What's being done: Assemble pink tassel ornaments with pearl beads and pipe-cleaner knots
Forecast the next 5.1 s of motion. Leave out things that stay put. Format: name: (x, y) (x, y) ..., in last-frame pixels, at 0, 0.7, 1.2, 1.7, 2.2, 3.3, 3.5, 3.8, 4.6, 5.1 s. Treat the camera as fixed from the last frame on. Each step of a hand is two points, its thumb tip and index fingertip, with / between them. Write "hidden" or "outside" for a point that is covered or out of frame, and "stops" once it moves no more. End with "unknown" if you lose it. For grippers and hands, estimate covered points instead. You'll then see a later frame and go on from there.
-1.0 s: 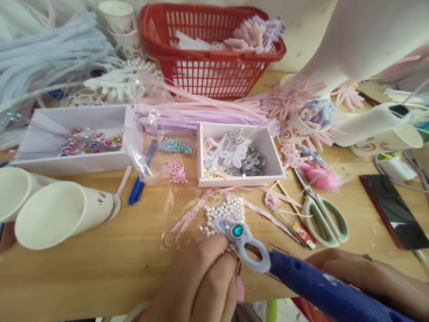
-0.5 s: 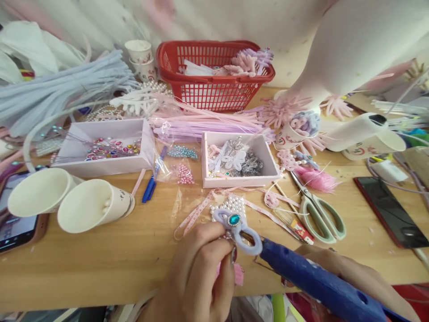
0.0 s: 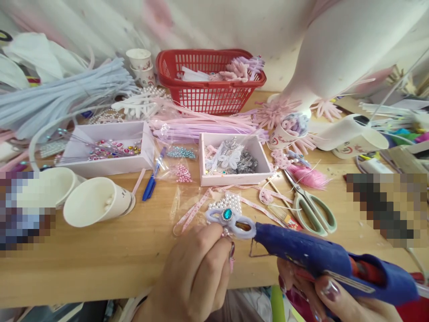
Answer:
blue hot glue gun: (332, 264) (318, 250) (320, 244) (330, 273) (323, 248) hidden hidden (325, 246) (304, 229) (317, 238)
lavender pipe-cleaner knot ornament with blue gem, pearls and pink tassels: (229, 222) (228, 210) (225, 226) (224, 223) (228, 225) (233, 232) (232, 231) (233, 225) (236, 227) (237, 228)
left hand: (216, 247)/(230, 242) (213, 235)/(231, 236) (207, 225)/(216, 239) (207, 245)/(224, 249) (206, 232)/(218, 242) (211, 243)/(225, 249) (209, 244)/(227, 250) (213, 241)/(229, 247) (216, 240)/(230, 249) (216, 244)/(232, 253)
right hand: (318, 284)/(276, 261) (286, 262)/(285, 272) (292, 268)/(276, 248) (284, 284)/(281, 264) (305, 262)/(300, 272) unknown

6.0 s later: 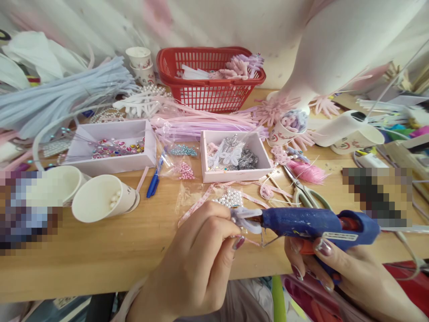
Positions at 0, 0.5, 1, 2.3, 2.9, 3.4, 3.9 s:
blue hot glue gun: (319, 229) (320, 230) (330, 238) (356, 246) (336, 242) (343, 248) (349, 253)
lavender pipe-cleaner knot ornament with blue gem, pearls and pink tassels: (245, 219) (241, 217) (231, 221) (238, 234) (237, 233) (236, 226) (231, 219)
left hand: (225, 237)/(240, 243) (221, 232)/(237, 236) (212, 231)/(227, 234) (220, 241)/(224, 248) (220, 233)/(217, 241) (218, 221)/(216, 227) (217, 216)/(212, 218)
right hand: (309, 235)/(296, 272) (300, 236)/(299, 269) (297, 246)/(294, 262) (318, 254)/(299, 283) (312, 251)/(281, 273) unknown

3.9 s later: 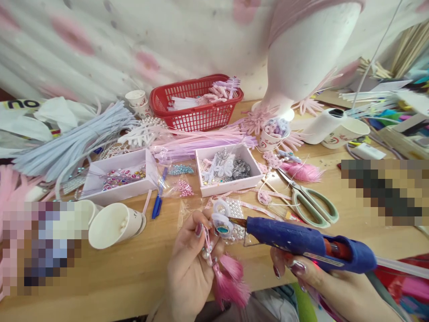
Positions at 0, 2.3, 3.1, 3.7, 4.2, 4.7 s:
blue hot glue gun: (310, 245) (366, 192) stops
lavender pipe-cleaner knot ornament with blue gem, pearls and pink tassels: (221, 229) (224, 220) (243, 245) (248, 244) (247, 245) (249, 239)
left hand: (206, 228)/(206, 230) (211, 215)/(216, 225) (229, 252)/(233, 247) (237, 255)/(239, 246) (239, 255)/(237, 254) (236, 245)/(241, 238)
right hand: (282, 255)/(283, 270) (270, 273)/(266, 243) (259, 239)/(264, 247) (270, 229)/(265, 236) (263, 224)/(262, 233) (266, 219)/(268, 229)

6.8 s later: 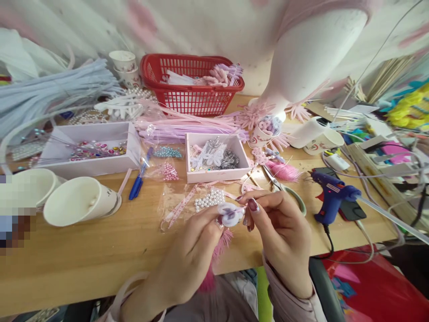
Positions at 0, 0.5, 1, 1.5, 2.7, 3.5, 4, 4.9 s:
lavender pipe-cleaner knot ornament with blue gem, pearls and pink tassels: (229, 218) (239, 233) (228, 225) (220, 225) (218, 220) (224, 229) (232, 232) (233, 222)
left hand: (214, 217)/(233, 219) (228, 232)/(254, 219) unknown
right hand: (250, 205)/(250, 213) (256, 219)/(260, 230) (250, 232)/(255, 238) (243, 238)/(245, 243) (239, 227)/(237, 209) (239, 228)/(233, 233) (240, 223)/(241, 234) (238, 209)/(239, 226)

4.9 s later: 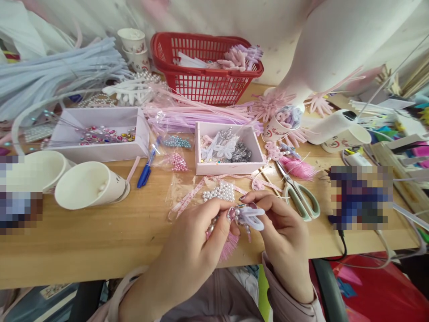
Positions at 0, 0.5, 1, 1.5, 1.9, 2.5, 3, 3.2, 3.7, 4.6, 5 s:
lavender pipe-cleaner knot ornament with blue gem, pearls and pink tassels: (245, 218) (241, 215) (244, 223) (238, 219) (237, 222) (226, 226) (226, 223) (230, 212) (234, 231) (217, 230) (222, 224)
left hand: (228, 212)/(239, 214) (218, 211)/(232, 206) (246, 240)/(240, 219) (243, 233)/(234, 221) (242, 230)/(237, 223) (238, 234)/(230, 231) (235, 231)/(229, 225) (226, 224)/(226, 209) (223, 233)/(233, 215) (218, 232)/(218, 230) (228, 243)/(202, 193)
right hand: (252, 205)/(252, 222) (252, 204)/(252, 222) (252, 208)/(253, 223) (250, 216)/(245, 231) (249, 217)/(244, 238) (240, 232)/(234, 248) (235, 234)/(227, 241) (237, 231)/(230, 234) (238, 234)/(235, 235) (239, 234)/(229, 235) (238, 228)/(234, 236)

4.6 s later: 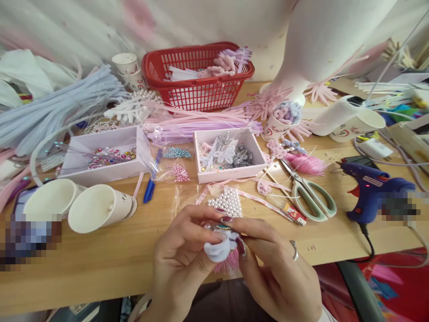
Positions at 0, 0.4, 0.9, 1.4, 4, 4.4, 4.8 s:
blue hot glue gun: (372, 188) (372, 188) (372, 188) (372, 188) hidden (359, 252) (363, 252)
lavender pipe-cleaner knot ornament with blue gem, pearls and pink tassels: (221, 244) (224, 238) (246, 226) (241, 230) (245, 234) stops
left hand: (221, 247)/(220, 246) (229, 262)/(200, 210) (114, 223)/(137, 249) (237, 230)/(247, 209) (239, 236)/(248, 215) (240, 239)/(250, 219) (242, 235)/(249, 217)
right hand: (245, 245)/(233, 249) (244, 238)/(238, 250) (259, 227)/(257, 233) (258, 229)/(251, 233) outside/(350, 277) (353, 315)/(334, 271) (343, 312)/(334, 268)

